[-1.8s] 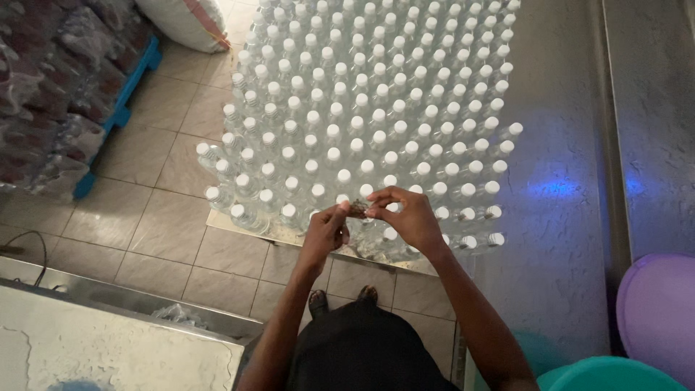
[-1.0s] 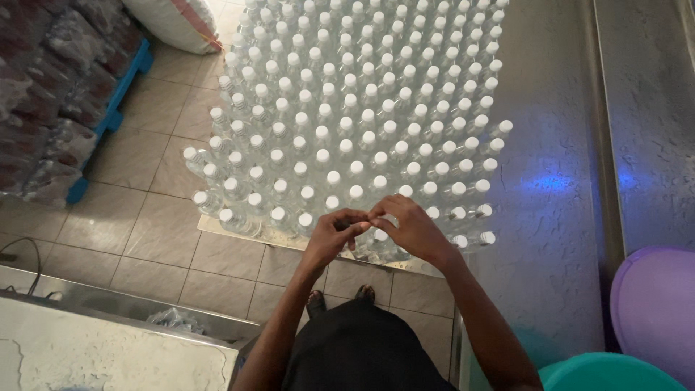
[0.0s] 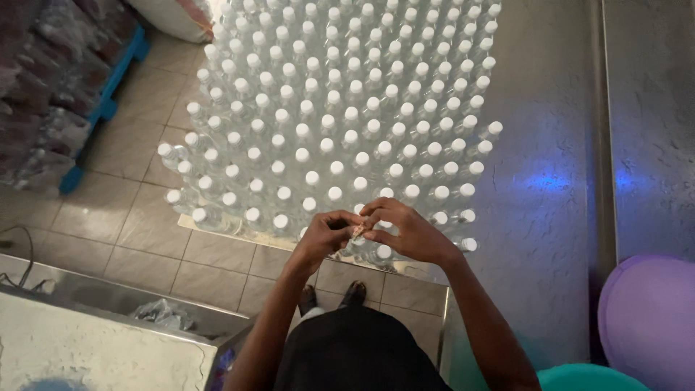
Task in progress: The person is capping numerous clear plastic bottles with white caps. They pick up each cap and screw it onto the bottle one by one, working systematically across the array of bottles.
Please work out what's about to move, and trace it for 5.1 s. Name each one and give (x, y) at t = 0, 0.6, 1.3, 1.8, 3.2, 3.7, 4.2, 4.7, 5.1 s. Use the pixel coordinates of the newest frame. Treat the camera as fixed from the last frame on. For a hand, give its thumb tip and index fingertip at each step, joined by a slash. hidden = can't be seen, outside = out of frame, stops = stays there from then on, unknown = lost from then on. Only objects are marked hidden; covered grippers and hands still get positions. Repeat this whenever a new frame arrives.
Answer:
stack of printed plastic seal sleeves: hidden hidden hidden hidden hidden (274, 205) (294, 213) (294, 220) (290, 216)
clear printed seal sleeve: (358, 231) (339, 190) (335, 181) (334, 187) hidden hidden hidden hidden hidden
left hand: (359, 230)/(360, 223) (333, 188)/(334, 182) (329, 181)/(331, 178) (329, 186)/(335, 183) (302, 184)/(308, 171) (271, 182)/(283, 176) (275, 184)/(297, 175) (288, 191)/(309, 180) (280, 188)/(303, 183)
right hand: (364, 236)/(370, 233) (346, 195)/(348, 192) (341, 187)/(344, 185) (336, 192)/(343, 191) (340, 200)/(324, 192) (340, 201)/(325, 193) (297, 207)/(296, 202) (299, 207)/(305, 198) (311, 198)/(317, 182)

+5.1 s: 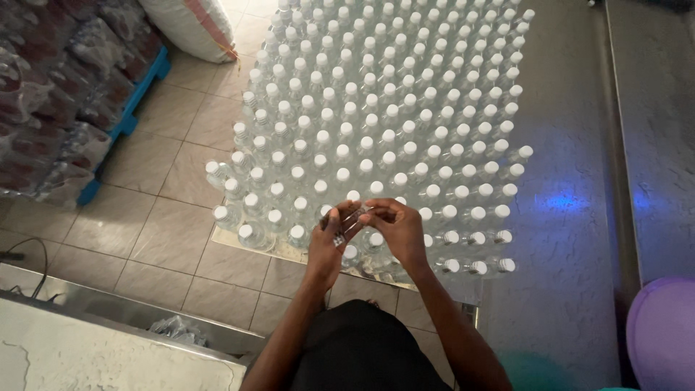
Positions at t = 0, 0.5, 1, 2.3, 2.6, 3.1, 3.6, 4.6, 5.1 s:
clear printed seal sleeve: (363, 211) (360, 225) (356, 233) (354, 186) (354, 190) stops
left hand: (332, 208)/(351, 203) (354, 225)/(357, 224) (354, 235)/(351, 231) (350, 186)/(353, 183) (350, 188)/(352, 187) (345, 195)/(347, 193) (353, 203)/(352, 186) (349, 203)/(353, 186) (349, 202)/(351, 179)
right hand: (361, 219)/(366, 203) (364, 229)/(363, 214) (358, 235)/(357, 230) (362, 187)/(364, 185) (362, 191)/(364, 190) (355, 201)/(356, 198) (363, 195)/(356, 184) (354, 204)/(350, 186) (359, 201)/(354, 188)

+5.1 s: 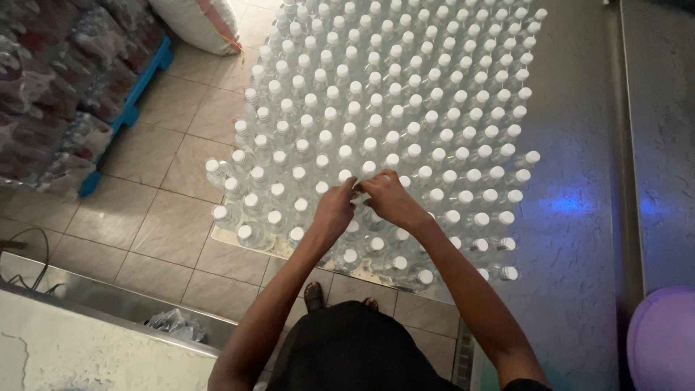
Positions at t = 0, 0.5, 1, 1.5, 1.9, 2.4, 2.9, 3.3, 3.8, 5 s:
stack of printed plastic seal sleeves: hidden hidden (300, 215) (314, 230) (314, 229) (334, 226) (352, 223) (365, 220) hidden hidden
clear printed seal sleeve: hidden hidden hidden hidden hidden (338, 207) (370, 211) (392, 200) (392, 203) (383, 185)
left hand: (354, 205)/(357, 181) (348, 189)/(346, 173) (294, 193)/(311, 185) (308, 202)/(331, 188) (305, 202)/(331, 197) (335, 210)/(341, 213) (366, 210)/(364, 214) (363, 204)/(358, 200) (389, 199)/(389, 209) (375, 183)/(376, 184)
right hand: (364, 204)/(359, 190) (361, 208)/(351, 190) (360, 213)/(347, 199) (312, 222)/(324, 205) (327, 220)/(332, 208) (337, 220)/(348, 200) (376, 212)/(380, 203) (392, 206)/(395, 189) (392, 204)/(392, 195) (389, 185)/(393, 181)

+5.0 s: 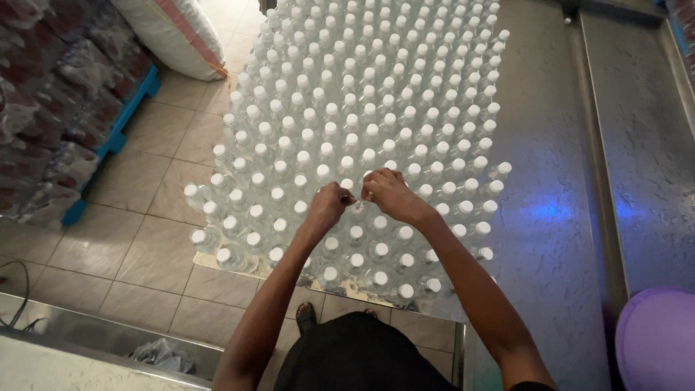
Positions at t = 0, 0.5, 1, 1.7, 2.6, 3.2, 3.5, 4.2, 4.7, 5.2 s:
stack of printed plastic seal sleeves: hidden hidden hidden hidden hidden hidden (307, 220) (333, 233) (335, 228) hidden
clear printed seal sleeve: (358, 201) (352, 203) (357, 202) (354, 206) (331, 215) (331, 215) hidden hidden hidden hidden
clear printed seal sleeve: hidden hidden hidden hidden hidden hidden hidden hidden (361, 212) (378, 218)
left hand: (352, 200)/(353, 201) (354, 211)/(352, 203) (353, 211)/(349, 203) (342, 201)/(344, 195) (324, 214)/(323, 205) (317, 206)/(323, 203) (298, 195)/(317, 194) (324, 203)/(350, 195) (332, 201)/(348, 210) (381, 218)/(387, 219)
right hand: (365, 201)/(369, 197) (358, 207)/(359, 204) (361, 208)/(357, 191) (359, 219)/(353, 201) (359, 219)/(346, 206) (361, 217)/(352, 207) (348, 207)/(346, 192) (332, 227)/(339, 214) (361, 223)/(364, 204) (382, 227)/(377, 207)

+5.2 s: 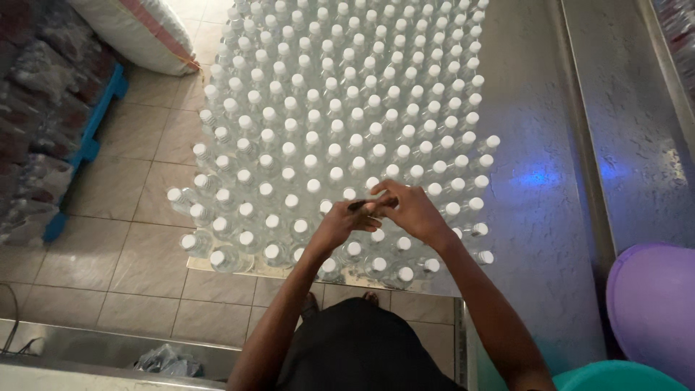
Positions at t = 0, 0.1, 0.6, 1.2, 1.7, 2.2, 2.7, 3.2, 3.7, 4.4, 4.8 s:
left hand: (375, 204)/(381, 205) (375, 206)/(380, 200) (378, 197)/(379, 197) (374, 192)/(374, 197) (372, 188)/(370, 191) (371, 194)/(373, 192) (370, 202)/(369, 204) (368, 212)/(371, 204) (374, 215)/(373, 202) (353, 182)/(359, 181) (327, 191)/(347, 183)
right hand: (378, 214)/(370, 193) (379, 211)/(374, 193) (382, 205)/(381, 196) (385, 199)/(384, 188) (382, 203)/(384, 196) (384, 201)/(388, 199) (383, 202)/(386, 201) (377, 214)/(373, 206) (382, 215)/(375, 197) (379, 219)/(370, 208) (375, 214)/(365, 200)

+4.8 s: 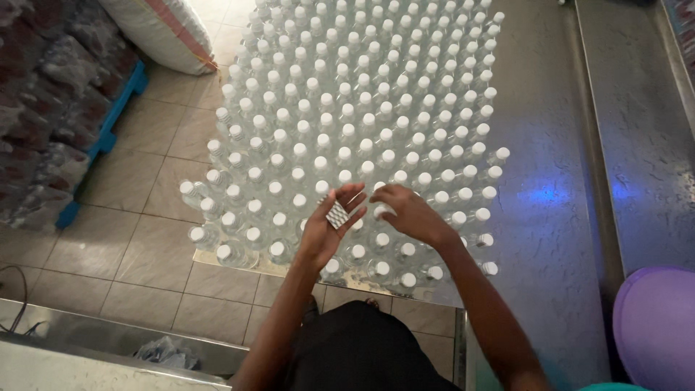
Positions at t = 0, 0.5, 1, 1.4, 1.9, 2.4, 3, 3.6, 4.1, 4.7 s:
stack of printed plastic seal sleeves: (337, 215) (352, 228) (353, 225) hidden hidden hidden hidden hidden hidden hidden
clear printed seal sleeve: hidden hidden (369, 213) (395, 215) (407, 216) (408, 211) (412, 208) (406, 214) stops
left hand: (333, 190)/(353, 184) (347, 201)/(366, 190) (342, 197)/(367, 195) (390, 209)/(391, 216) (405, 218)/(401, 215) (404, 205)/(403, 203) (407, 208)/(407, 200) (399, 210)/(400, 211) (398, 216)/(395, 215) (399, 217)/(403, 213)
right hand: (379, 217)/(370, 203) (351, 221)/(357, 209) (372, 212)/(377, 199) (393, 227)/(395, 207) (407, 221)/(405, 209) (417, 211)/(414, 206) (419, 215)/(423, 216) (415, 218)/(418, 217) (407, 228)/(407, 222) (404, 231)/(403, 210)

